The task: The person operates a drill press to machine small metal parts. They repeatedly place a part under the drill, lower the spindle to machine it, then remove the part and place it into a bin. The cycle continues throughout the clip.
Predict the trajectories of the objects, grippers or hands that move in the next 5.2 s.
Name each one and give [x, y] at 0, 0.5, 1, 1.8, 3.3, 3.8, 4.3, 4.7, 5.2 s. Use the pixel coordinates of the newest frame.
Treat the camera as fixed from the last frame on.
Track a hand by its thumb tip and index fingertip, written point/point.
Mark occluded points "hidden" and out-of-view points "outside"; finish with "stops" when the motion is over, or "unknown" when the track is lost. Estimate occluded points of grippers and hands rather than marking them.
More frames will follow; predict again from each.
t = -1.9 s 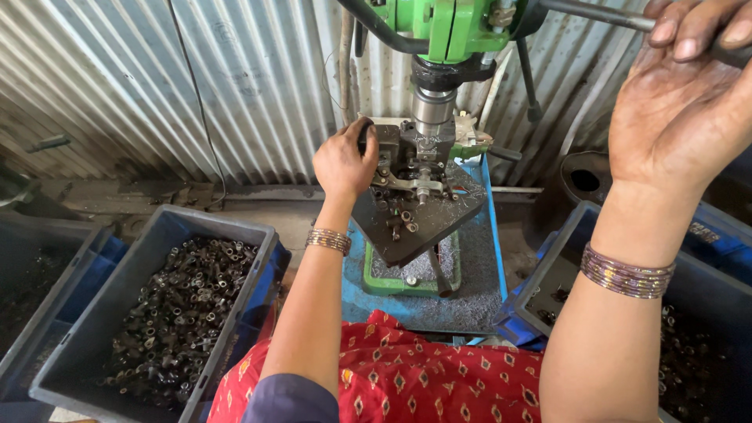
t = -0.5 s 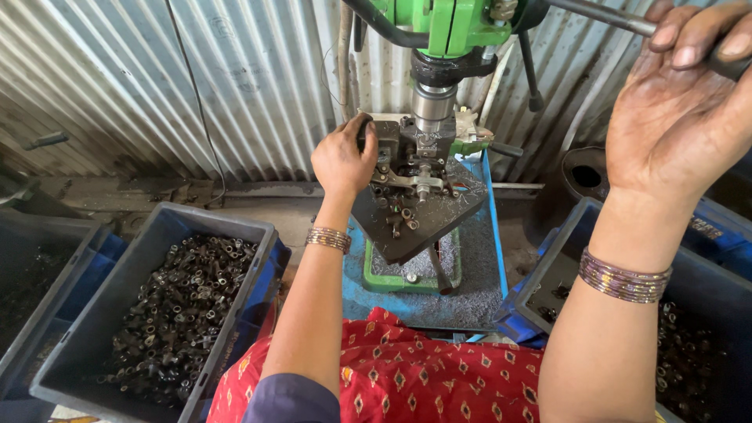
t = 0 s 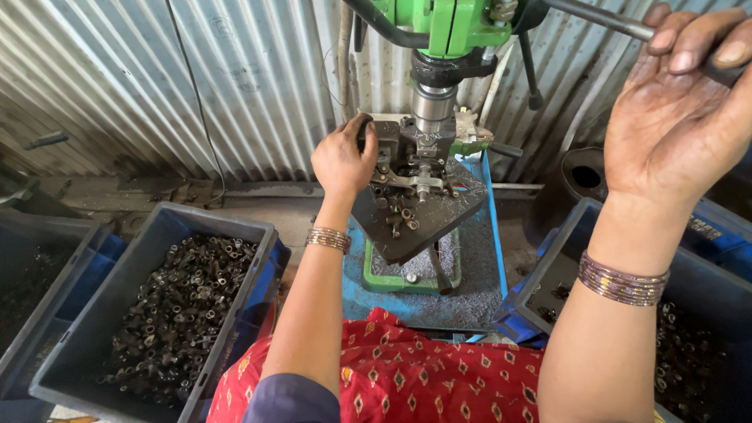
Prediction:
drill press feed handle: [609, 19] [608, 24] [608, 25] [604, 34] outside outside outside outside outside
metal toggle clamp lever: [397, 180] [397, 181] [396, 179] [398, 180] [361, 190] stops
small dark metal part: hidden hidden hidden hidden [430, 177] [543, 231] hidden hidden hidden
left hand: [370, 124]/[363, 114] [371, 125]/[364, 115] [370, 124]/[364, 114] [370, 124]/[363, 114] [418, 160]/[419, 148] [514, 208]/[540, 223] [450, 206]/[420, 169] [449, 202]/[442, 180] [464, 201]/[455, 188]
right hand: outside/[679, 104] outside/[677, 112] outside/[676, 115] outside/[672, 124] outside unknown

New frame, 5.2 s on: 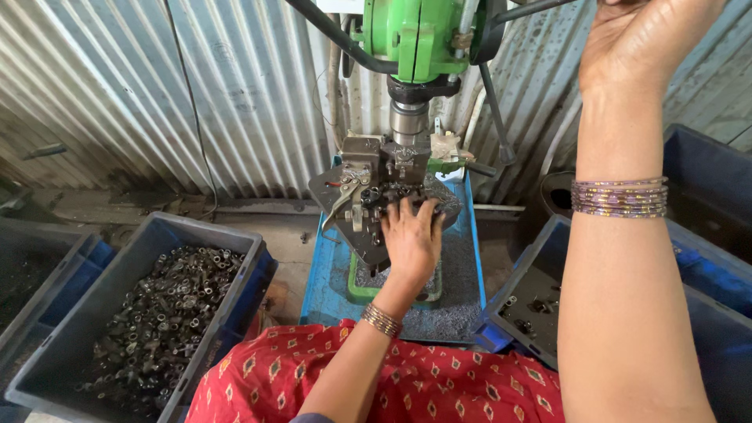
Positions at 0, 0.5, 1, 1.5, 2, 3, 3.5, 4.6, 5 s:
drill press feed handle: [544, 6] [542, 7] [556, 3] [519, 19] [552, 33] [542, 37] [540, 40] [545, 47] [545, 48]
metal toggle clamp lever: [342, 201] [342, 201] [342, 201] [375, 192] stops
small dark metal part: [410, 202] [401, 189] [404, 179] stops
left hand: [438, 215]/[431, 203] [403, 187]/[398, 179] [400, 196]/[399, 183] [354, 142]/[341, 125] [353, 137]/[346, 133] [350, 135]/[347, 132] stops
right hand: outside/[657, 3] outside/[657, 9] outside/[658, 20] outside/[666, 19] [634, 42]/[621, 87] [598, 59]/[591, 104] [594, 65]/[586, 111] [590, 81]/[580, 127] [589, 84]/[578, 129]

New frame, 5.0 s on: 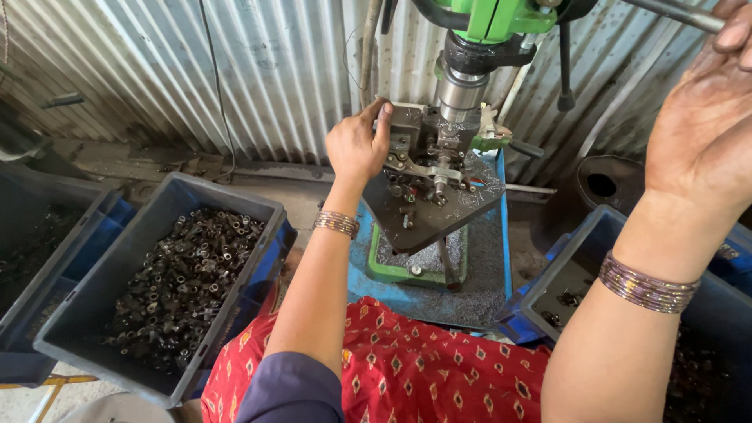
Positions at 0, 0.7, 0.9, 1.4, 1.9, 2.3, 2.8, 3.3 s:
drill press feed handle: [674, 9] [663, 13] [663, 12] [658, 13] [647, 11] [647, 14] [642, 20] [636, 33]
right hand: [732, 59]/[694, 115] [736, 63]/[694, 122] [737, 64]/[694, 121] [735, 65]/[690, 123] [738, 61]/[689, 121] [739, 64]/[686, 122] [741, 72]/[685, 128] outside/[703, 145]

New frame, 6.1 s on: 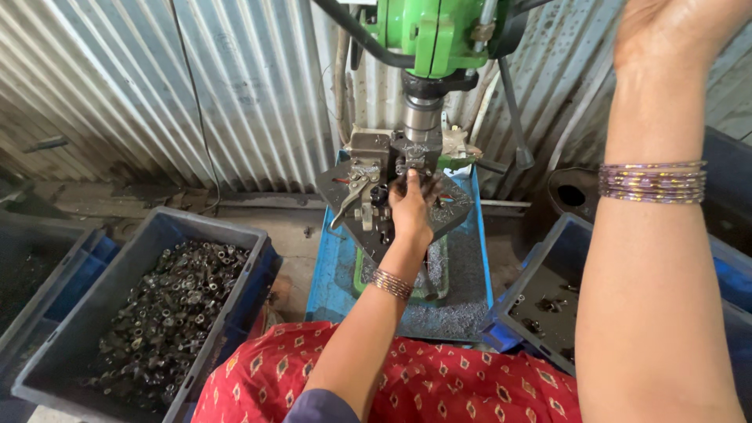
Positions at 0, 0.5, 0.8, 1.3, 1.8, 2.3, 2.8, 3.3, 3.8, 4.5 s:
drill press feed handle: hidden hidden hidden [586, 17] [583, 26] [585, 32] [579, 33] [579, 32] [579, 40] [583, 49]
metal toggle clamp lever: [350, 199] [371, 193] [386, 188] [388, 189] [389, 189] [387, 189] [387, 189] [388, 188] [385, 194] [387, 196]
left hand: [411, 173]/[412, 172] [351, 145]/[329, 130] [376, 140]/[361, 126] [372, 138]/[361, 129] [370, 135]/[361, 127] [368, 135]/[361, 128] [368, 134]/[362, 129] [367, 132]/[363, 128] [363, 136]/[359, 130] [361, 136]/[359, 133]

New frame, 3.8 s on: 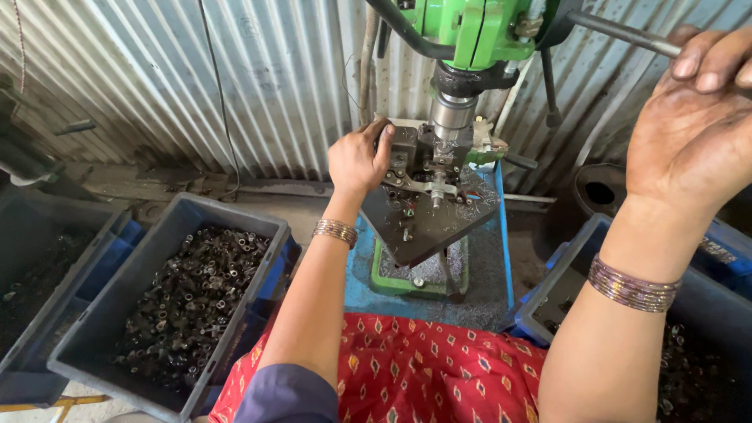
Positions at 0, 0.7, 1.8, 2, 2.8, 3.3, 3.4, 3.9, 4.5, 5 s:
drill press feed handle: [630, 35] [633, 45] [626, 58] [628, 57] [613, 77] outside outside outside outside outside
metal toggle clamp lever: [410, 186] [412, 188] [410, 193] [409, 191] [412, 187] [384, 193] [377, 195] stops
small dark metal part: [439, 175] [439, 175] [439, 175] [439, 175] [439, 175] [439, 175] [458, 180] [536, 203] hidden hidden
left hand: [390, 128]/[387, 120] [389, 128]/[387, 124] [388, 133]/[384, 127] [388, 131]/[385, 125] [386, 129]/[383, 122] [396, 195]/[386, 180] [435, 195]/[442, 176] [525, 211]/[524, 192] [458, 240]/[422, 210] [466, 231]/[458, 215]
right hand: [719, 78]/[686, 111] [740, 92]/[702, 126] [749, 121]/[705, 153] [748, 119]/[705, 151] [725, 142]/[680, 168] outside outside outside outside outside

